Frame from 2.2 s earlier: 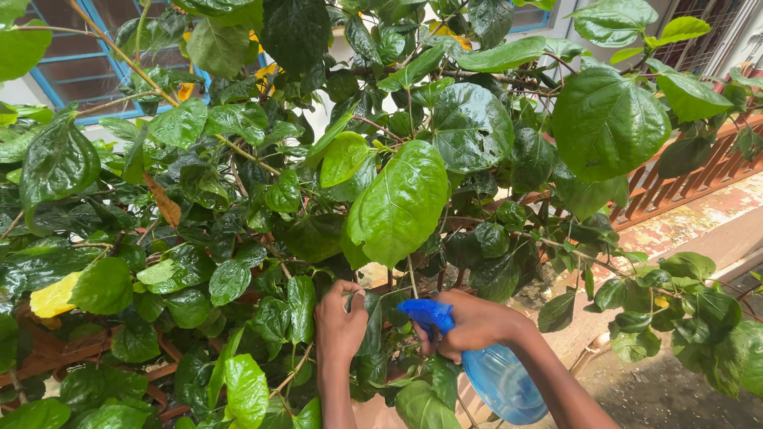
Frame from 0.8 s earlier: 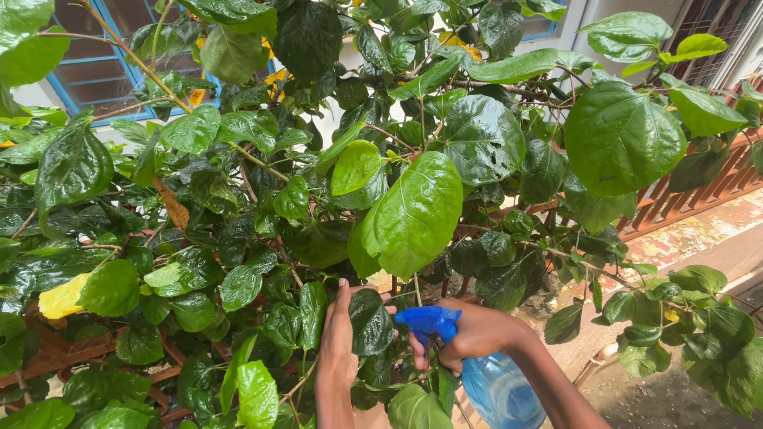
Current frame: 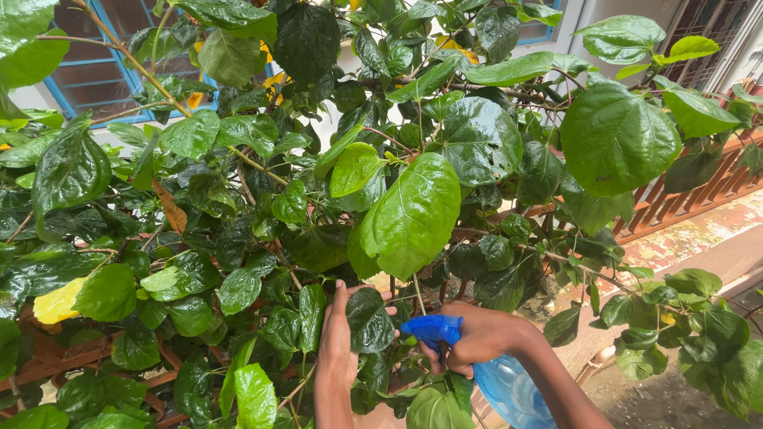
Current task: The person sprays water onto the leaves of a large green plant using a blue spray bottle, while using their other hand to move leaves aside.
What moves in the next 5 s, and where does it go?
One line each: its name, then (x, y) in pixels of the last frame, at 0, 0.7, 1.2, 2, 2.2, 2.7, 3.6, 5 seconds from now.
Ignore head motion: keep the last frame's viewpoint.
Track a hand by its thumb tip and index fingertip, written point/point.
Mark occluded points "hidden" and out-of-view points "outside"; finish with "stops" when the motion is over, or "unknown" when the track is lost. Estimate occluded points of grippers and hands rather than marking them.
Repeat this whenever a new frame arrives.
blue spray bottle: (495, 374) (471, 357) (479, 379) (479, 318) (485, 273) (406, 336) (404, 345) (404, 370)
dark green rounded leaf: (368, 319) (374, 323) (377, 325) (415, 317) (415, 317) hidden hidden hidden
left hand: (336, 282)/(372, 288) (351, 282)/(377, 288) (353, 285)/(378, 288) (373, 292)/(372, 290) (374, 295)/(377, 301) (383, 313)/(384, 292) (421, 355)/(391, 303) (352, 318)/(355, 312)
right hand: (466, 371)/(438, 363) (428, 335)/(421, 327) (437, 364)/(425, 356) (448, 303)/(435, 275) (465, 249)/(463, 210) (398, 294)/(401, 271) (386, 305)/(386, 278) (381, 350)/(363, 319)

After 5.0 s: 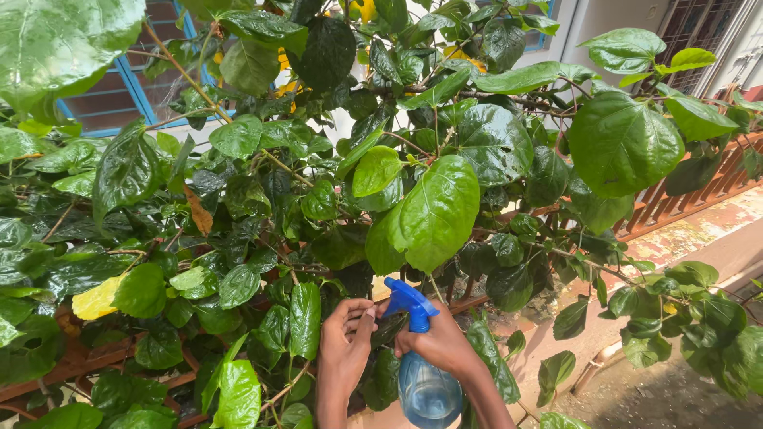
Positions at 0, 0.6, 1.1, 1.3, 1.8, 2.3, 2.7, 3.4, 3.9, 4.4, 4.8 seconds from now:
blue spray bottle: (426, 361) (416, 382) (443, 400) (444, 405) (446, 389) (458, 379) (452, 378) (451, 388) (478, 395) (476, 397) (471, 396)
left hand: (372, 313)/(374, 307) (360, 330)/(364, 323) (365, 332)/(368, 325) (365, 329)/(369, 321) (367, 328)/(367, 319) (360, 323)/(359, 315) (356, 324)/(352, 310) (361, 324)/(359, 316) (382, 326)/(379, 318) (392, 330)/(390, 323) (390, 331)/(388, 324)
right hand: (402, 343)/(384, 313) (395, 358)/(380, 327) (420, 379)/(407, 352) (416, 377)/(403, 351) (420, 369)/(408, 352) (431, 367)/(418, 349) (424, 367)/(410, 351) (423, 366)/(408, 345) (447, 374)/(432, 353) (446, 379)/(427, 358) (438, 379)/(419, 354)

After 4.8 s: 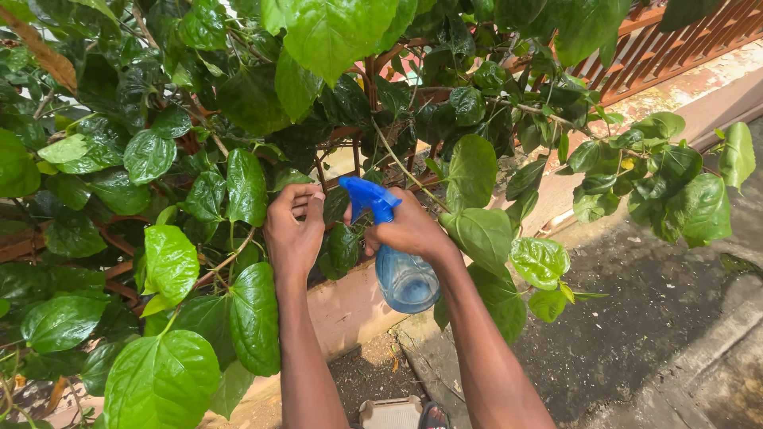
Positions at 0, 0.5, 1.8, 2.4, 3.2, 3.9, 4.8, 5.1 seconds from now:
blue spray bottle: (398, 254) (406, 252) (415, 233) (423, 241) (330, 222) (336, 224) (339, 238) (343, 241)
glossy oval green leaf: (246, 187) (246, 187) (246, 187) (246, 187) (246, 187) (246, 187) (246, 187) (246, 170)
left hand: (318, 197)/(317, 192) (311, 194)/(313, 187) (324, 182)/(324, 176) (342, 187)/(337, 182) (223, 162)/(216, 155) (218, 165)/(210, 155) (234, 174)/(204, 157) (255, 178)/(209, 158)
right hand: (366, 240)/(347, 218) (373, 236)/(354, 213) (386, 215)/(368, 191) (396, 224)/(377, 203) (303, 204)/(279, 177) (310, 196)/(290, 173) (312, 214)/(292, 195) (313, 218)/(292, 196)

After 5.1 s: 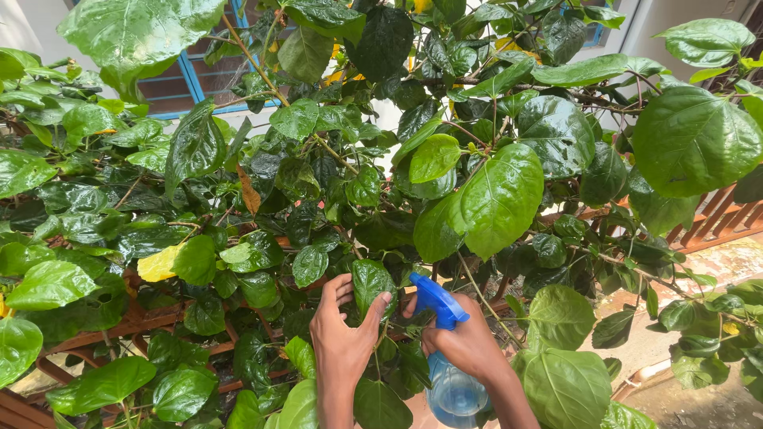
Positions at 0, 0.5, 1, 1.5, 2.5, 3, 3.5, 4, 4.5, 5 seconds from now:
blue spray bottle: (453, 363) (456, 368) (452, 365) (457, 363) (446, 372) (442, 366) (435, 379) (438, 376) (432, 365) (419, 364)
glossy oval green leaf: (373, 287) (351, 292) (352, 272) (355, 295) (336, 265) (325, 273) (327, 280) (343, 313) (334, 304) (319, 312)
left hand: (384, 296)/(348, 275) (356, 304)/(331, 279) (389, 285)/(367, 258) (378, 284)/(363, 271) (347, 282)/(362, 281) (337, 287)/(356, 287) (338, 293)/(356, 290) (364, 305)/(354, 287) (349, 307)/(316, 271) (327, 314)/(296, 289)
right hand: (427, 338)/(410, 314) (434, 340)/(414, 320) (429, 343)/(413, 320) (436, 341)/(418, 319) (421, 356)/(399, 333) (419, 346)/(403, 320) (410, 369)/(394, 357) (414, 369)/(396, 357) (410, 356)/(396, 341) (402, 351)/(380, 336)

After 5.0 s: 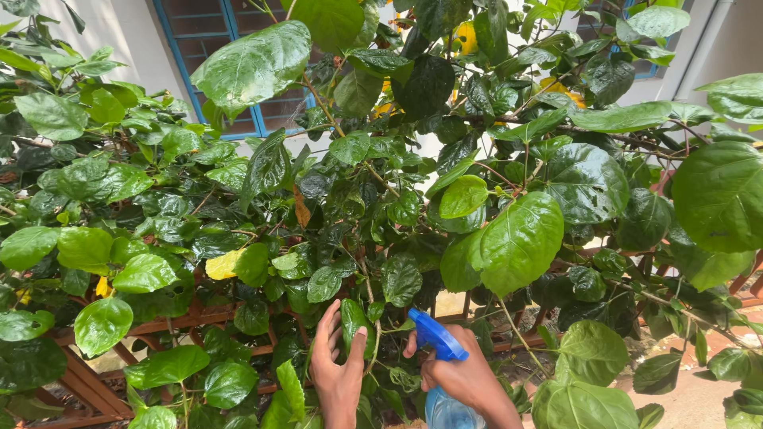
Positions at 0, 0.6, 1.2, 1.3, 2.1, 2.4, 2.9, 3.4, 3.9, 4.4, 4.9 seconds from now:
blue spray bottle: (449, 386) (438, 390) (455, 401) (457, 402) (455, 406) (454, 407) (451, 399) (442, 401) (441, 399) (420, 369) (357, 345)
glossy oval green leaf: (355, 327) (333, 333) (373, 321) (374, 322) (364, 329) (364, 324) stops
left hand: (362, 329)/(335, 302) (340, 333)/(314, 319) (376, 324)/(355, 306) (376, 325)/(355, 307) (366, 334)/(350, 315) (363, 329)/(346, 315) (369, 330)/(322, 307) (365, 330)/(321, 301) (363, 328)/(320, 303) (340, 323)/(352, 308) (348, 361)/(354, 320)
right hand: (433, 372)/(413, 354) (419, 379)/(403, 362) (436, 376)/(421, 360) (438, 374)/(424, 360) (430, 388)/(413, 374) (430, 390)/(411, 375) (431, 385)/(412, 371) (418, 390)/(405, 378) (419, 385)/(402, 370) (406, 355)/(393, 316) (359, 296)/(356, 264)

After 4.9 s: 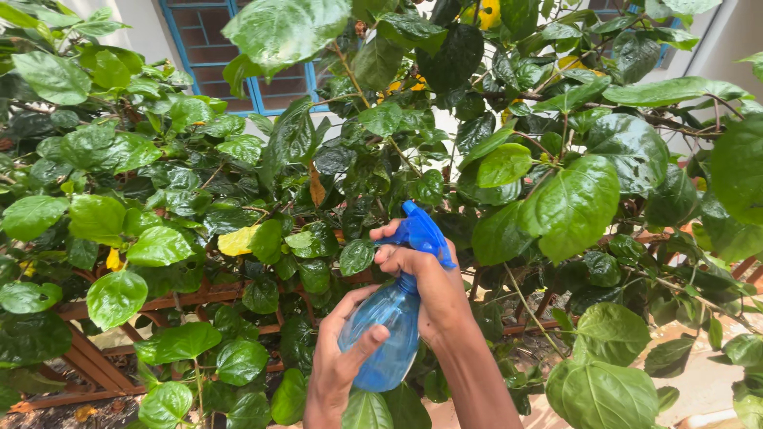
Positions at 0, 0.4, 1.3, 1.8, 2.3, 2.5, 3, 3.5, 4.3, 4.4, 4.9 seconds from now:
blue spray bottle: (389, 312) (349, 316) (288, 370) (284, 374) (292, 377) (296, 373) (312, 350) (322, 336) stops
left hand: (381, 326)/(381, 289) (321, 327)/(332, 295) (275, 318)/(293, 309) (282, 323)/(272, 309) (288, 338)/(280, 299) (289, 332)/(293, 304) (307, 308)/(309, 278) (317, 292)/(328, 278) (318, 304)/(330, 287) (318, 303)/(328, 287) (314, 300)/(325, 282)
right hand: (393, 264)/(389, 232) (319, 291)/(327, 244) (262, 345)/(272, 280) (327, 350)/(332, 301) (332, 309)/(334, 285) (369, 298)/(369, 279) (377, 278)/(374, 264) (389, 267)/(386, 252) (391, 283)/(371, 267) (392, 292)/(372, 282) (393, 277)/(379, 262)

